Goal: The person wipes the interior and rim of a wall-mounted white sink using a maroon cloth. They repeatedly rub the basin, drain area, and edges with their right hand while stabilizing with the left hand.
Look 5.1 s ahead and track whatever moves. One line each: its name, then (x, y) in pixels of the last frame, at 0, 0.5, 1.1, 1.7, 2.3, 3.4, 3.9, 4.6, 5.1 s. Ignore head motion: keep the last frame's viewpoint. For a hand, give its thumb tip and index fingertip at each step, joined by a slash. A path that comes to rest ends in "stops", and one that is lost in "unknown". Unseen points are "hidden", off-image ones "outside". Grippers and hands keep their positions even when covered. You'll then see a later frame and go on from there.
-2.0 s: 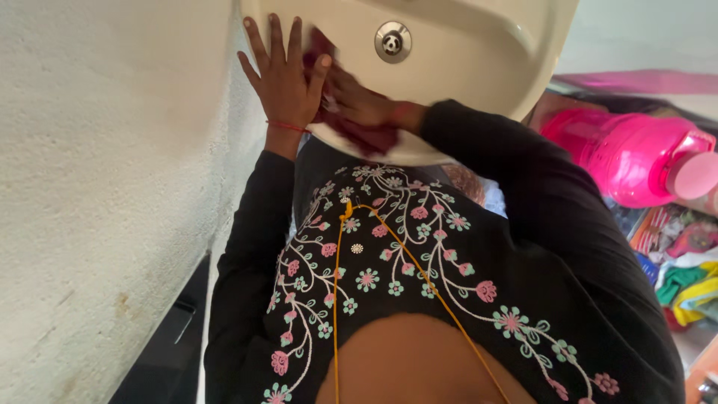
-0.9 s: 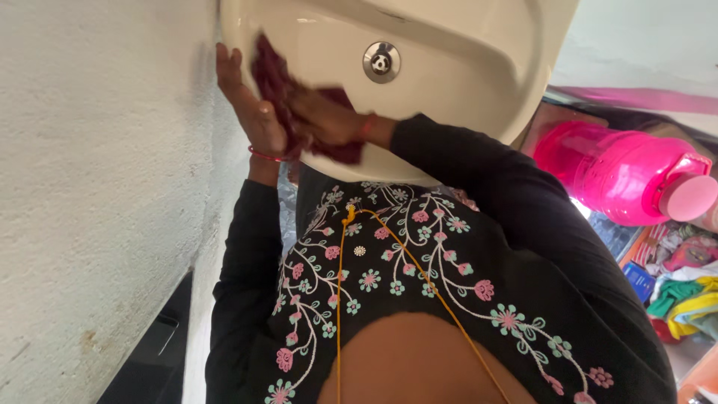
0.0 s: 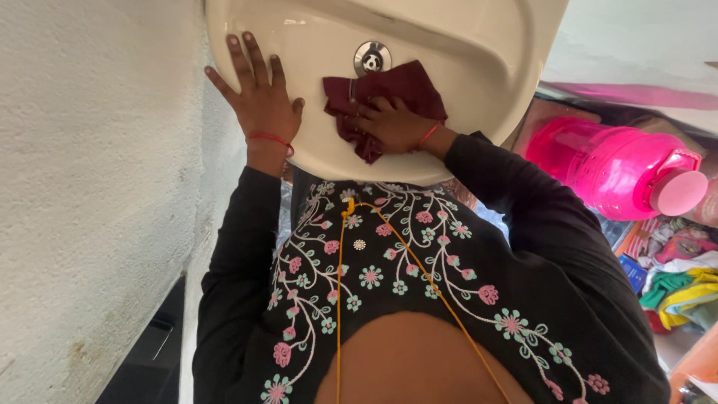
maroon cloth: (384, 103) (410, 82) (341, 74) (429, 69) (428, 41) (489, 36) outside (372, 2) (479, 62)
left hand: (300, 99)/(272, 55) (303, 99)/(280, 57) (310, 82)/(276, 43) (308, 80)/(274, 41) (311, 85)/(279, 47) (304, 79)/(248, 32) (308, 71)/(248, 26) (299, 86)/(275, 52) (298, 92)/(280, 63)
right hand: (374, 140)/(361, 117) (380, 114)/(375, 78) (316, 115)/(300, 88) (409, 101)/(390, 77) (397, 65)/(372, 37) (441, 37)/outside outside (321, 14)/outside (442, 69)/(486, 27)

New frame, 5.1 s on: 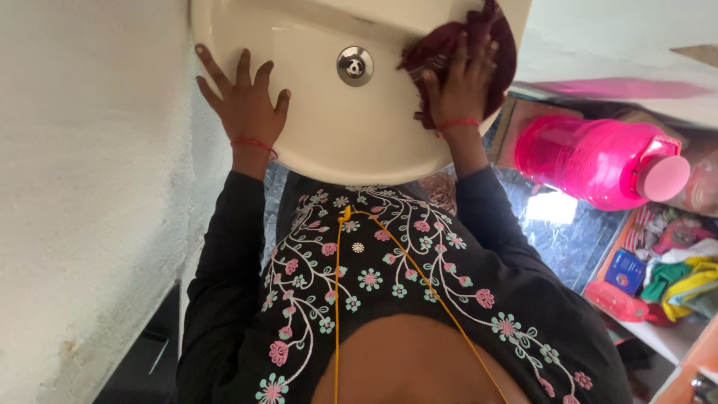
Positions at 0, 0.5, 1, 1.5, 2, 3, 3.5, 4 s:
maroon cloth: (460, 67) (370, 32) (276, 47) (265, 103) (279, 76) (295, 107) (329, 107) (357, 105)
left hand: (286, 93)/(267, 64) (276, 89)/(249, 65) (253, 125)/(247, 101) (232, 127)/(261, 104) (265, 117)/(256, 107) (276, 118)/(264, 90) (299, 128)/(292, 100) (340, 118)/(324, 90)
right hand: (425, 74)/(466, 34) (310, 15)/(330, 17) (259, 81)/(235, 64) (267, 122)/(238, 59) (255, 70)/(255, 58) (278, 123)/(271, 96) (350, 105)/(339, 91) (344, 117)/(340, 105)

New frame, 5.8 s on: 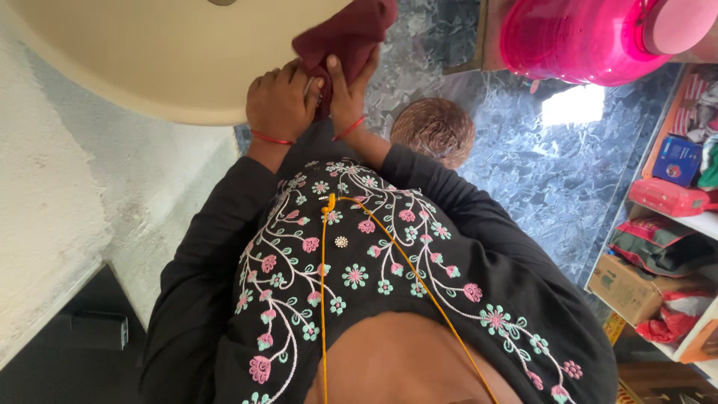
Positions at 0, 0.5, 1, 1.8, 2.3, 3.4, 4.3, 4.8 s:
maroon cloth: (342, 43) (355, 16) outside (216, 72) (174, 88) (251, 117) (359, 45) (226, 94)
left hand: (319, 81)/(306, 66) (335, 82)/(324, 60) (334, 71)/(323, 50) (197, 99)/(216, 77) (126, 83)/(115, 84) (282, 140)/(282, 137) (197, 82)/(175, 51) (191, 104)/(140, 54)

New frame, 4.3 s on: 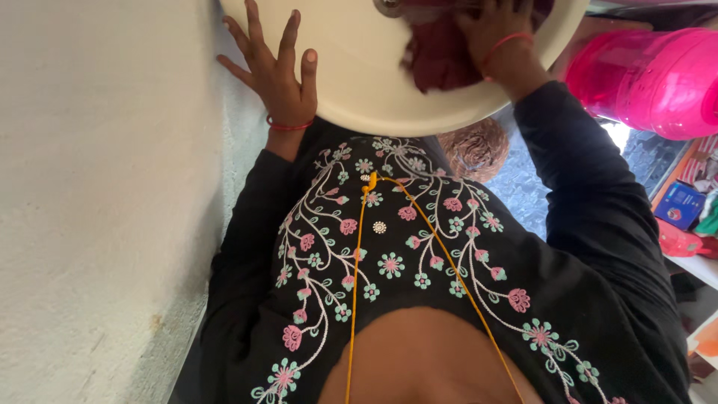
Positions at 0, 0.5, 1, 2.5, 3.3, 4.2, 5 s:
maroon cloth: (460, 45) (317, 67) (409, 61) (405, 28) (271, 5) outside outside
left hand: (310, 52)/(294, 14) (302, 74)/(262, 10) (302, 73)/(263, 14) (313, 61)/(285, 16) (297, 86)/(238, 31) (293, 56)/outside outside
right hand: (470, 37)/(458, 15) (312, 72)/(289, 23) (408, 82)/(390, 62) (407, 57)/outside (294, 40)/(271, 9) outside outside

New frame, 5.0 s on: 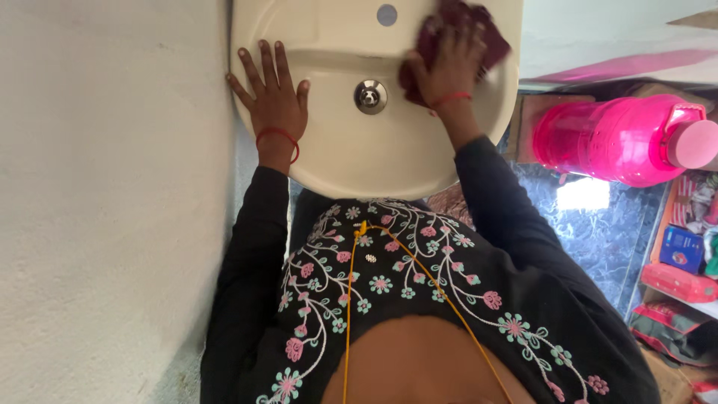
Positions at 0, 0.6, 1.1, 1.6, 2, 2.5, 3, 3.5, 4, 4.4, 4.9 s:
maroon cloth: (454, 50) (315, 28) (492, 74) (371, 17) (280, 11) (487, 45) (355, 24) (281, 36) (447, 59) (434, 58) (321, 50)
left hand: (305, 80)/(276, 42) (312, 71)/(264, 28) (309, 80)/(269, 41) (313, 79)/(260, 32) (299, 77)/(244, 29) (297, 73)/(254, 34) (305, 77)/(261, 36) (278, 79)/(225, 36) (300, 76)/(266, 39) (304, 76)/(268, 40) (307, 75)/(268, 36)
right hand: (408, 54)/(450, 25) (302, 65)/(286, 21) (464, 81)/(495, 53) (337, 24)/outside (249, 31)/outside (456, 48)/(491, 15) (318, 40)/outside (269, 67)/(234, 26) (424, 80)/(436, 26) (405, 76)/(421, 28) (302, 81)/(276, 61)

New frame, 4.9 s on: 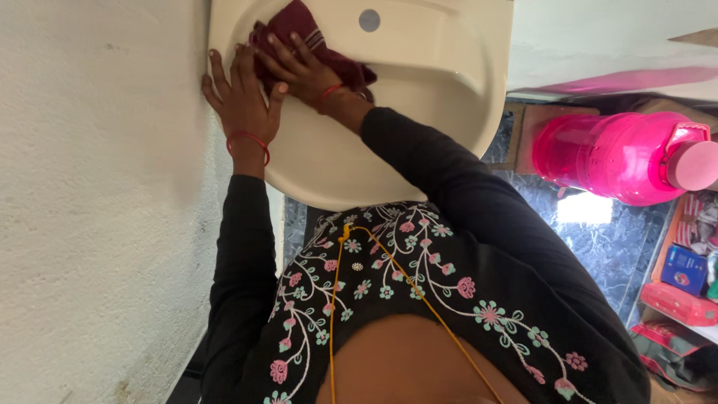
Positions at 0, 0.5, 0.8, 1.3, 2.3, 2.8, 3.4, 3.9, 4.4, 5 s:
maroon cloth: (305, 56) (421, 116) (347, 165) (347, 107) (416, 178) (335, 124) (271, 107) (381, 167) (488, 126) (440, 166)
left hand: (287, 82)/(247, 46) (284, 83)/(252, 51) (277, 90)/(248, 49) (270, 95)/(245, 53) unknown
right hand: (288, 88)/(261, 69) (399, 143)/(380, 109) (334, 187)/(309, 167) (337, 135)/(311, 104) (405, 215)/(391, 174) (319, 128)/(313, 99) (278, 113)/(266, 80) (368, 191)/(358, 148) (481, 104)/(498, 82) (442, 163)/(474, 148)

